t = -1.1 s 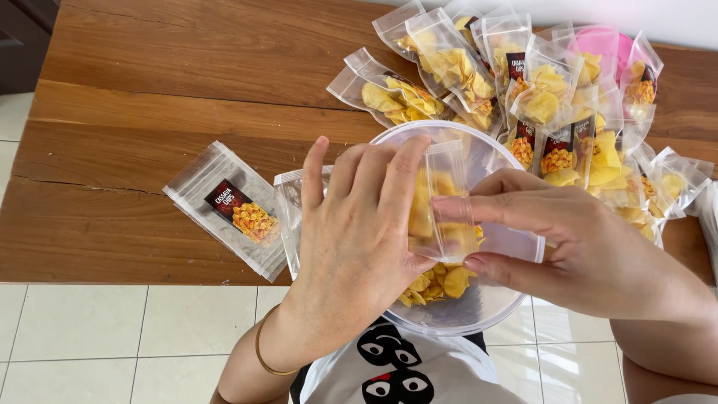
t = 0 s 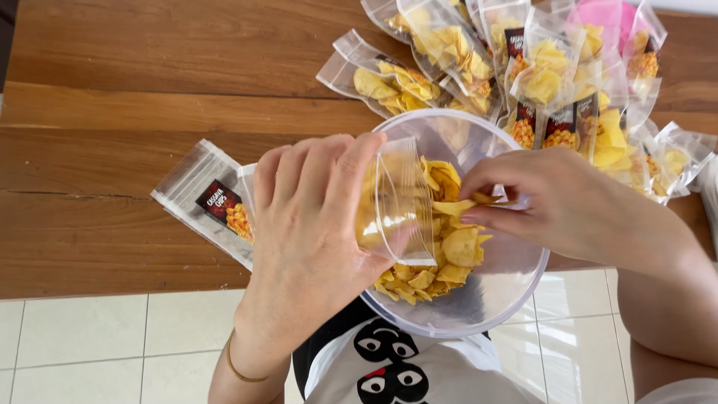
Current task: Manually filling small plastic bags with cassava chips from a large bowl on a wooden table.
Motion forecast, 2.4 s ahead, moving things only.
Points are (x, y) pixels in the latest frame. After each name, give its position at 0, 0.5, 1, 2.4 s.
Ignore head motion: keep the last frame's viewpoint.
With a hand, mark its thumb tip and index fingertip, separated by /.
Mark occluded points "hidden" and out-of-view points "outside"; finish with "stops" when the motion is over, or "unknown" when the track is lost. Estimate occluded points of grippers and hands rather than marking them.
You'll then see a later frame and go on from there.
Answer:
clear zip bag of cassava chips: (346, 208) (361, 211) (380, 214) (467, 240)
large yellow cassava chip: (458, 206) (471, 217) (442, 210) (477, 222)
left hand: (404, 222)/(379, 140) (416, 208)/(435, 149) (441, 218)/(438, 139) (467, 161)/(468, 141)
right hand: (468, 224)/(462, 204) (489, 213)/(489, 168) (460, 213)/(508, 116) (545, 150)/(538, 143)

